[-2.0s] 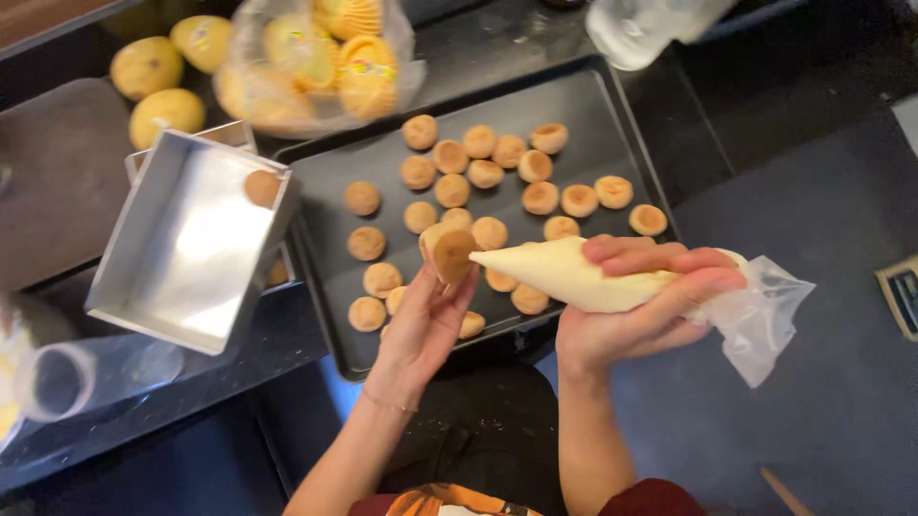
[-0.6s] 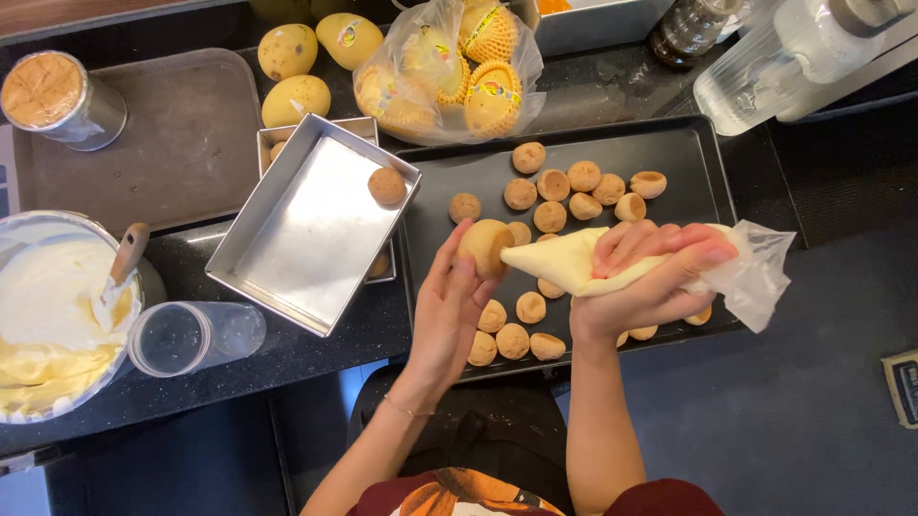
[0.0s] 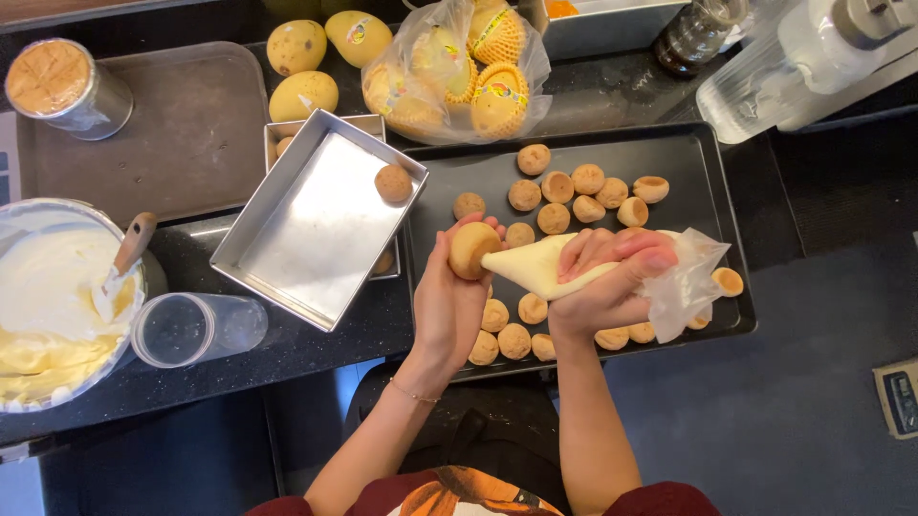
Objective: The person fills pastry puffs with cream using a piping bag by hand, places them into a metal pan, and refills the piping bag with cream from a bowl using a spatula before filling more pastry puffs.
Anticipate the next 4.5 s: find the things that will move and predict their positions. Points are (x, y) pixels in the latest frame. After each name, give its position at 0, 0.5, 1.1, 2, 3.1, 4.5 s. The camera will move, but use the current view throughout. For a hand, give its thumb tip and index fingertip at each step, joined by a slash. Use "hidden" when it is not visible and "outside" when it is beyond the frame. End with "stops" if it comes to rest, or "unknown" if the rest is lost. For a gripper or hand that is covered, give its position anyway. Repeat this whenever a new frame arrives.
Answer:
plastic piping bag: (588, 267) (512, 244) (574, 236) (580, 270) (864, 390) (666, 279)
round pastry puff: (473, 249) (430, 240) (334, 174) (364, 168) stops
round pastry puff: (654, 278) (654, 278) (654, 278) (654, 278) (638, 280) (484, 277)
left hand: (438, 233)/(479, 216) (398, 227)/(430, 206) (313, 164)/(340, 154) (700, 124)/(643, 190) (657, 298)/(671, 277) (470, 289)/(490, 267)
right hand: (665, 253)/(625, 247) (545, 207)/(536, 210) (627, 201)/(633, 177) (634, 227)/(638, 299) (917, 382)/(865, 384) (690, 242)/(622, 272)

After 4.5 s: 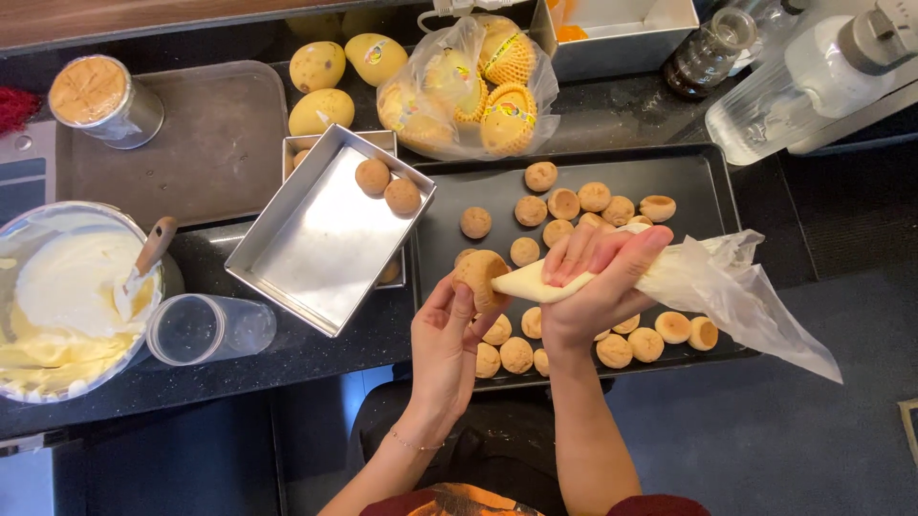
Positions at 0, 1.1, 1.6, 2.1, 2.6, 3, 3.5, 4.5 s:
plastic piping bag: (645, 272) (588, 294) (511, 256) (592, 255) (403, 248) (65, 289) (190, 304) (223, 323)
round pastry puff: (480, 278) (468, 292) (424, 268) (383, 219) (408, 218) (427, 218) stops
left hand: (463, 285)/(484, 266) (431, 274)/(468, 260) (389, 257)/(418, 238) (372, 210)/(376, 203) (345, 310)/(344, 275) (44, 340)/(30, 316) (146, 338)/(150, 335) (138, 341)/(163, 330)
right hand: (665, 235)/(605, 267) (592, 263)/(552, 266) (481, 229)/(476, 226) (571, 225)/(572, 209) (389, 281)/(404, 226) (203, 325)/(170, 303) (222, 258)/(232, 259) (300, 303)/(287, 302)

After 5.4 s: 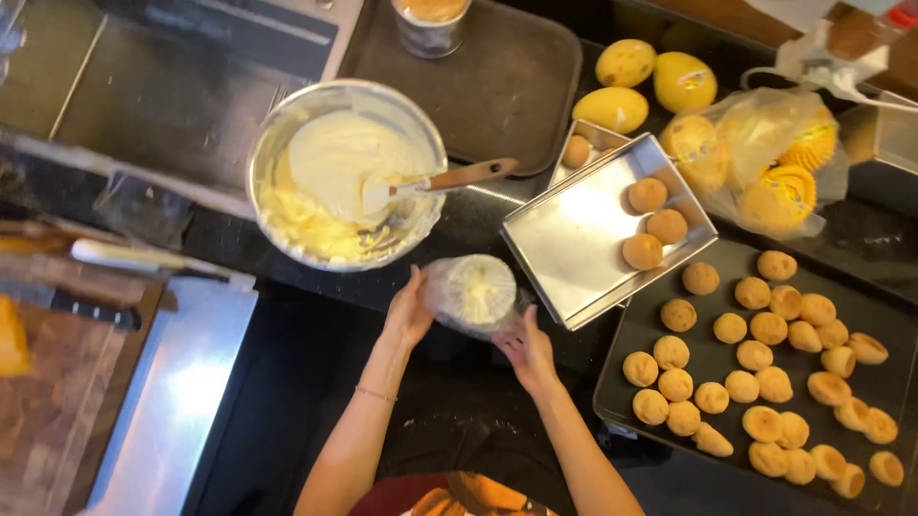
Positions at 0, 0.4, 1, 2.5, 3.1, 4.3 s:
steel mixing bowl of cream: (347, 175) (347, 175) (340, 168) (349, 187) (334, 189) (335, 190)
spatula with wooden handle: (438, 182) (438, 182) (384, 122) (453, 128) (433, 122) (400, 148)
left hand: (413, 268)/(439, 266) (336, 282)/(354, 280) (260, 146)/(282, 167) (258, 195)/(283, 211) (239, 162)/(267, 184) (241, 165)/(269, 189)
right hand: (530, 303)/(507, 310) (513, 258)/(516, 242) (444, 125)/(457, 113) (509, 130)/(533, 123) (487, 120)/(499, 111) (481, 134)/(460, 124)

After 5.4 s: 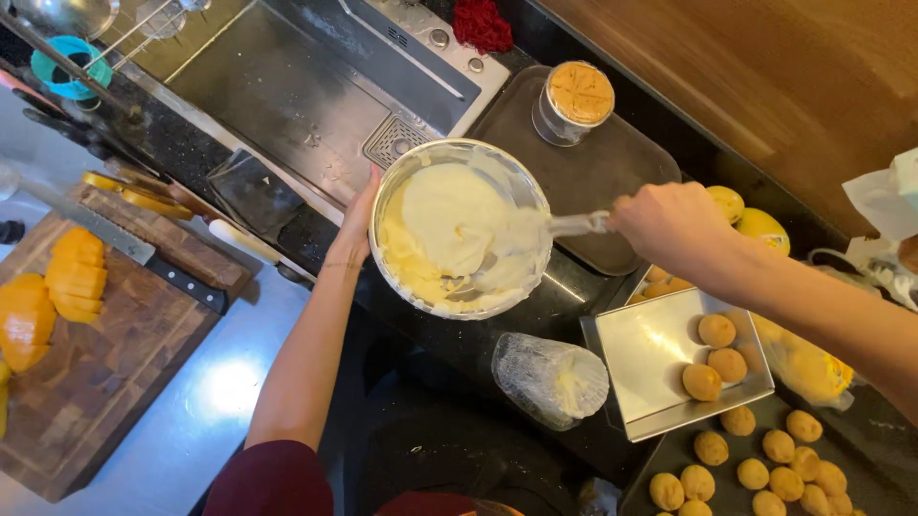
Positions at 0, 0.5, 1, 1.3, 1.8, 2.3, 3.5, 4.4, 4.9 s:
steel mixing bowl of cream: (460, 228) (459, 211) (466, 206) (478, 211) (472, 188) (545, 215) (584, 261) (606, 261) (599, 244)
spatula with wooden handle: (562, 225) (523, 210) (536, 298) (513, 307) (590, 165) (660, 273) (674, 343) (697, 354) (688, 397)
left hand: (371, 168)/(402, 177) (328, 174)/(386, 176) (328, 217)/(370, 209) (349, 227)/(387, 211) (357, 177)/(385, 166) (424, 244)/(449, 182) (560, 329)/(516, 349) (591, 340)/(536, 351) (570, 311)/(529, 326)
right hand: (622, 233)/(635, 233) (566, 215)/(573, 204) (588, 331)/(605, 335) (556, 318)/(573, 339) (644, 207)/(675, 200) (777, 348)/(827, 321) (783, 432)/(800, 414) (810, 448)/(833, 417) outside/(864, 478)

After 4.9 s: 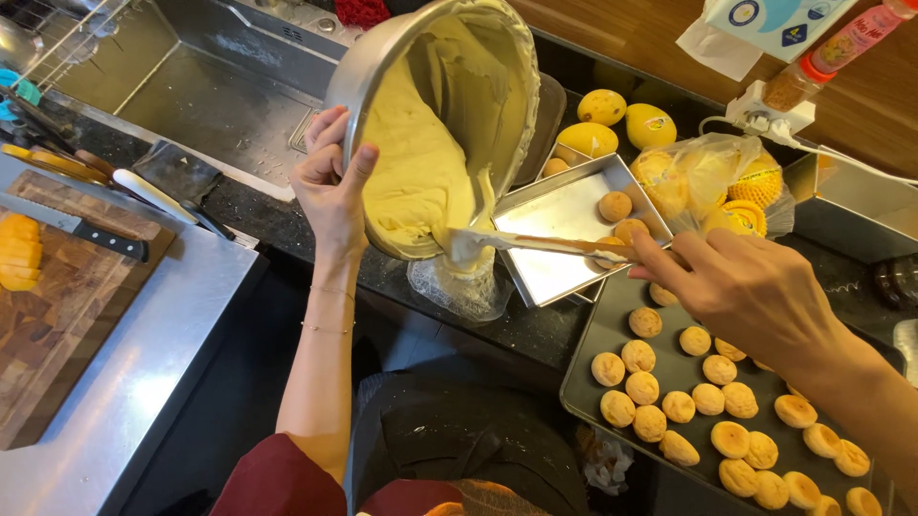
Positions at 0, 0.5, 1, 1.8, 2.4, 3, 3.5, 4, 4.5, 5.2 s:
plastic piping bag: (462, 281) (462, 281) (462, 281) (462, 281) (443, 272) stops
steel mixing bowl of cream: (435, 129) (365, 112) (351, 159) (363, 173) (363, 173) (363, 173) (373, 158) (380, 67) (417, 128) (356, 93)
spatula with wooden handle: (545, 244) (543, 255) (531, 173) (439, 190) (439, 190) (439, 190) (438, 165) (508, 53) (530, 194) (539, 255)
clear plastic cup: (460, 288) (460, 288) (460, 288) (460, 288) (441, 278) (440, 275) (447, 282) stops
left hand: (375, 150)/(362, 184) (268, 126)/(274, 108) (248, 167)/(279, 154) (375, 272)/(401, 284) (367, 231)/(413, 241) (379, 264)/(393, 258) (282, 151)/(298, 144) (273, 60)/(277, 104) (346, 144)/(318, 176) (265, 114)/(290, 106)
right hand: (645, 273)/(645, 230) (647, 287)/(645, 239) (620, 173)/(614, 204) (522, 324)/(496, 328) (508, 261)/(471, 250) (495, 279)/(499, 282) (456, 148)/(489, 143) (568, 67)/(611, 36) (593, 203)/(629, 184) (635, 279)/(675, 265)

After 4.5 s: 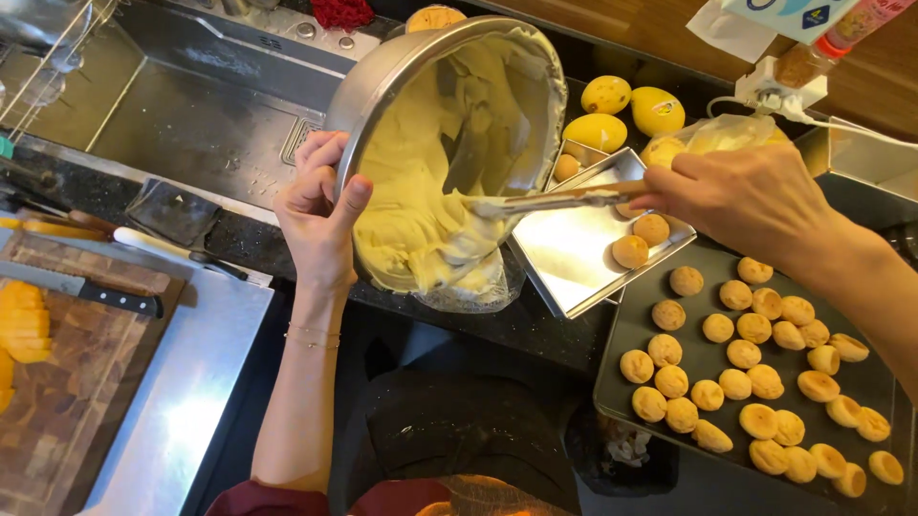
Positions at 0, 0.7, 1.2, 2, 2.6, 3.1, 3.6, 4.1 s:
plastic piping bag: (470, 285) (470, 285) (470, 285) (451, 276) (459, 266) (469, 214) outside (396, 12)
steel mixing bowl of cream: (448, 155) (369, 117) (345, 166) (354, 169) stops
spatula with wooden handle: (559, 199) (576, 264) (496, 148) (445, 156) stops
clear plastic cup: (469, 291) (469, 291) (469, 291) (445, 280) (460, 262) stops
left hand: (373, 185)/(340, 218) (263, 146)/(287, 130) (255, 198)/(284, 184) (379, 273)/(410, 272) (403, 236)/(426, 227) (362, 187)/(393, 190) (292, 23)/outside outside
right hand: (639, 211)/(677, 186) (691, 289)/(734, 271) (593, 154)/(605, 175) (516, 299)/(485, 306) (532, 254)/(515, 258) (576, 184)/(543, 170) outside outside

